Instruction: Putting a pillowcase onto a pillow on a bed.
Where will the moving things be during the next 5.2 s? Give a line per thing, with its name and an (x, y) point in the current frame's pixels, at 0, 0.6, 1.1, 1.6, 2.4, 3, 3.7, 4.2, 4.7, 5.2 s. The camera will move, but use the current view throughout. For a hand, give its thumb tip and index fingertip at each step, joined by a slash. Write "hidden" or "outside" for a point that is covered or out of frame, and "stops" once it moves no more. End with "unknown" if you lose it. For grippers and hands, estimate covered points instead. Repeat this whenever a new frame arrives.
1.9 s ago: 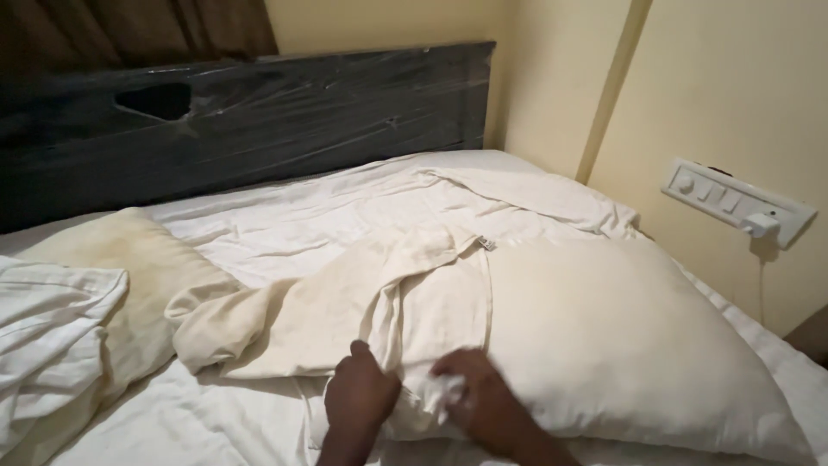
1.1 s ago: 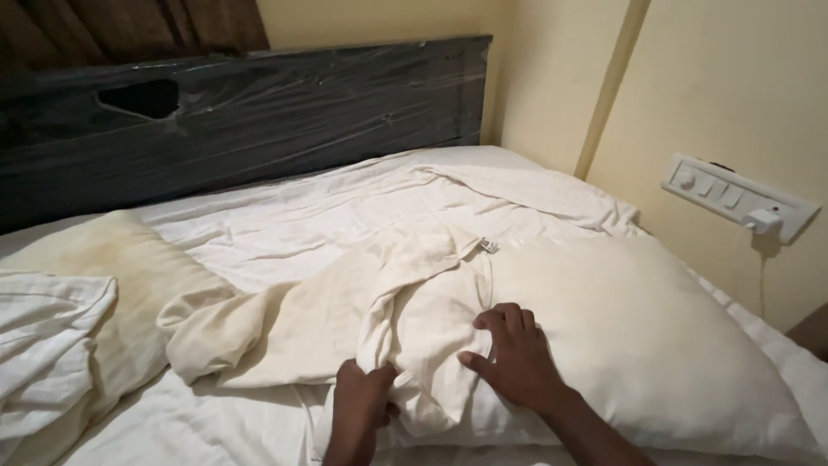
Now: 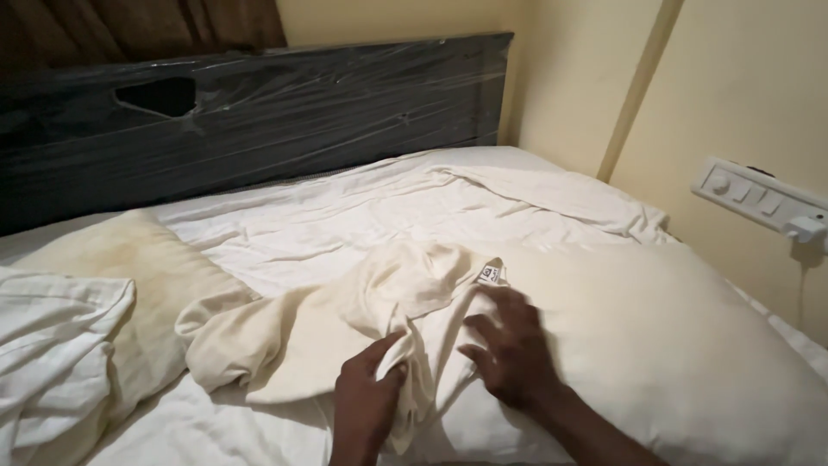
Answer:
cream pillowcase: (356, 324) (341, 327) (344, 306) (270, 267) (284, 268) (283, 318) (285, 316) (286, 320) (298, 324) (303, 340)
plain off-white pillow: (602, 360) (602, 360) (602, 360) (602, 360) (602, 360) (602, 360) (541, 330) (521, 319) (491, 306) (496, 317)
left hand: (403, 368)/(401, 333) (408, 369)/(404, 343) (399, 372)/(389, 365) (327, 357)/(295, 333) (309, 339)/(250, 296) (334, 390)/(324, 359) (347, 365)/(315, 312) (359, 371)/(367, 309) (382, 397)/(382, 333) outside/(362, 392)
right hand: (463, 349)/(468, 315) (445, 267)/(448, 250) (433, 196)/(458, 173) (348, 172)/(359, 126) (342, 198)/(350, 142) (373, 263)/(375, 238) (389, 288)/(384, 283) (377, 276)/(356, 258) (380, 274)/(357, 244) (390, 274)/(384, 270)

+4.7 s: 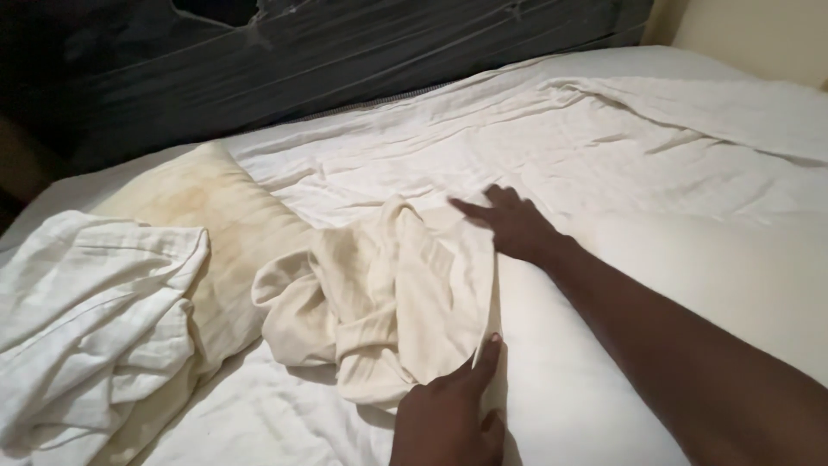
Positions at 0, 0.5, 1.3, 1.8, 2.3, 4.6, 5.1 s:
cream pillowcase: (386, 298) (390, 316) (399, 326) (398, 334) (402, 320) (417, 315) (413, 315)
plain off-white pillow: (673, 324) (759, 404) (759, 404) (759, 404) (668, 395) (616, 386) (625, 381)
left hand: (494, 420)/(495, 332) outside/(463, 397) outside outside outside unknown
right hand: (482, 236)/(456, 195) (495, 235)/(487, 229) (521, 231)/(509, 223) (520, 231)/(511, 224) (529, 218)/(525, 213) (558, 221)/(571, 212) (561, 222)/(560, 215)

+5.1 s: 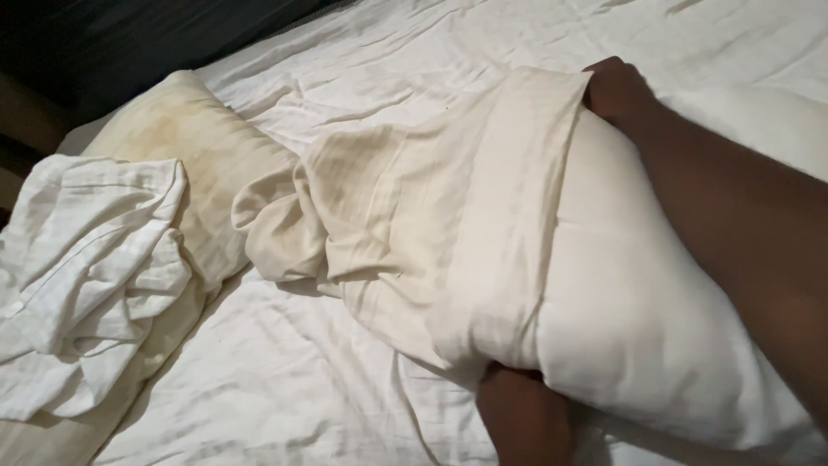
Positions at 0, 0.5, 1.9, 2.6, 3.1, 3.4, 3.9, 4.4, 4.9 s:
cream pillowcase: (420, 220) (431, 225) (460, 245) (480, 244) (471, 272) (469, 284) (472, 302) (450, 288) (466, 287)
plain off-white pillow: (653, 265) (678, 272) (711, 305) (793, 277) outside outside outside outside outside
right hand: (583, 93)/(581, 85) (593, 79)/(576, 77) (598, 83)/(592, 74) (577, 61)/(585, 60) (627, 206)/(596, 147) (685, 318)/(634, 285) outside/(620, 455) outside outside/(735, 447)

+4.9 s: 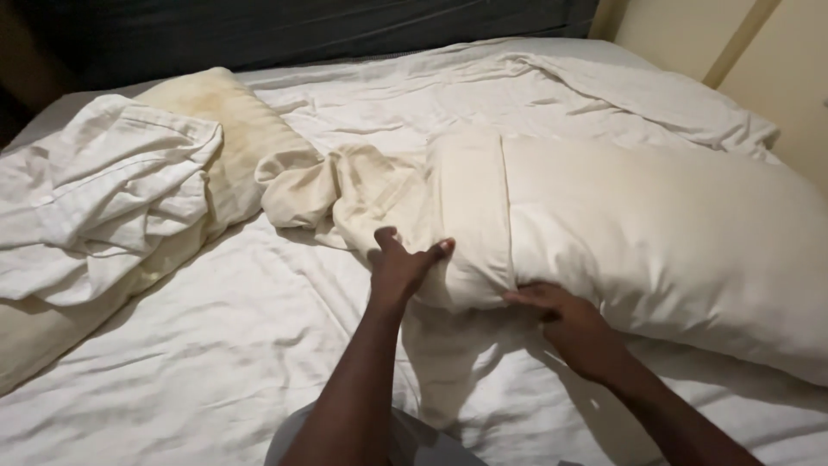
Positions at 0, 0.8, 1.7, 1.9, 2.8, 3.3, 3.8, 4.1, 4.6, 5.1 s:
cream pillowcase: (401, 214) (382, 198) (380, 212) (379, 205) (374, 197) (370, 202) (372, 209) (378, 206) (374, 206) (387, 214)
plain off-white pillow: (640, 246) (631, 252) (628, 251) (625, 244) (611, 249) (579, 240) stops
left hand: (449, 248)/(386, 233) (390, 235)/(365, 226) (493, 285)/(494, 283) (450, 254)/(437, 236) (436, 230)/(430, 235) (448, 239)/(451, 236) (473, 248)/(471, 244) (461, 253)/(465, 241) (465, 253)/(464, 240) (496, 226)/(470, 181)
right hand: (552, 333)/(509, 295) (591, 331)/(555, 274) (588, 327)/(549, 282) (596, 322)/(564, 272) (587, 326)/(573, 266) (470, 210)/(471, 187) (447, 165)/(444, 147) (498, 162)/(488, 145) (469, 135)/(469, 125) (480, 130)/(479, 122)

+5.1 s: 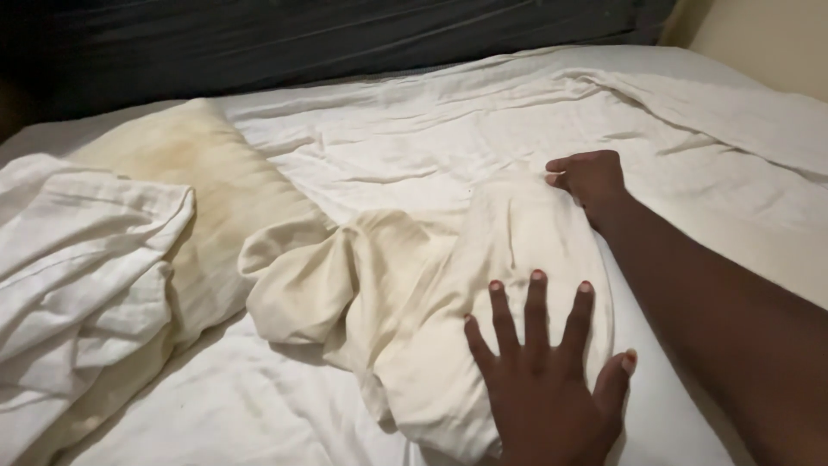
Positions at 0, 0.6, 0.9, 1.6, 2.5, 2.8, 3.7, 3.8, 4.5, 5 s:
cream pillowcase: (440, 298) (440, 293) (449, 292) (469, 268) (442, 294) (438, 293) (447, 331) (448, 316) (481, 315) (460, 328)
plain off-white pillow: (673, 337) (669, 327) (673, 324) (704, 314) (788, 399) (798, 402) (799, 420) (799, 420) (822, 402) outside
left hand: (628, 358)/(585, 288) (592, 326)/(517, 276) (535, 323)/(459, 281) (516, 323)/(497, 274) (541, 379)/(511, 351) (531, 372)/(520, 358) (560, 429)/(548, 406) (512, 413)/(500, 394) (444, 356)/(450, 361) (376, 394)/(400, 412)
right hand: (549, 180)/(548, 170) (593, 188)/(578, 189) (581, 200)/(556, 180) (642, 170)/(643, 166) (625, 389)/(613, 330) (616, 412)/(608, 347) (574, 393)/(582, 367) (545, 400)/(586, 373) (650, 432)/(712, 454) outside/(505, 460)

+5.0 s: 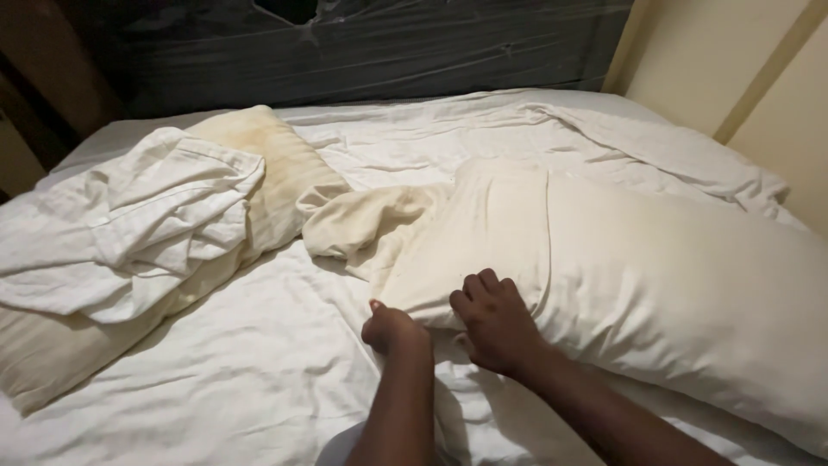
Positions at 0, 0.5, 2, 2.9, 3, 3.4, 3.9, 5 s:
plain off-white pillow: (634, 291) (623, 285) (627, 288) (628, 277) (625, 276) (611, 278) (623, 288) (625, 283)
left hand: (381, 299)/(397, 316) (432, 309)/(444, 302) (433, 320)/(433, 306) (458, 313)/(461, 311) (458, 314)/(461, 314) (456, 313)/(450, 316) (414, 309)/(425, 303) (445, 311)/(439, 312)
right hand: (466, 336)/(461, 308) (501, 331)/(508, 328) (524, 315)/(513, 297) (562, 304)/(560, 299) (549, 306)/(546, 298) (469, 301)/(463, 284) (511, 304)/(516, 293) (548, 310)/(554, 305)

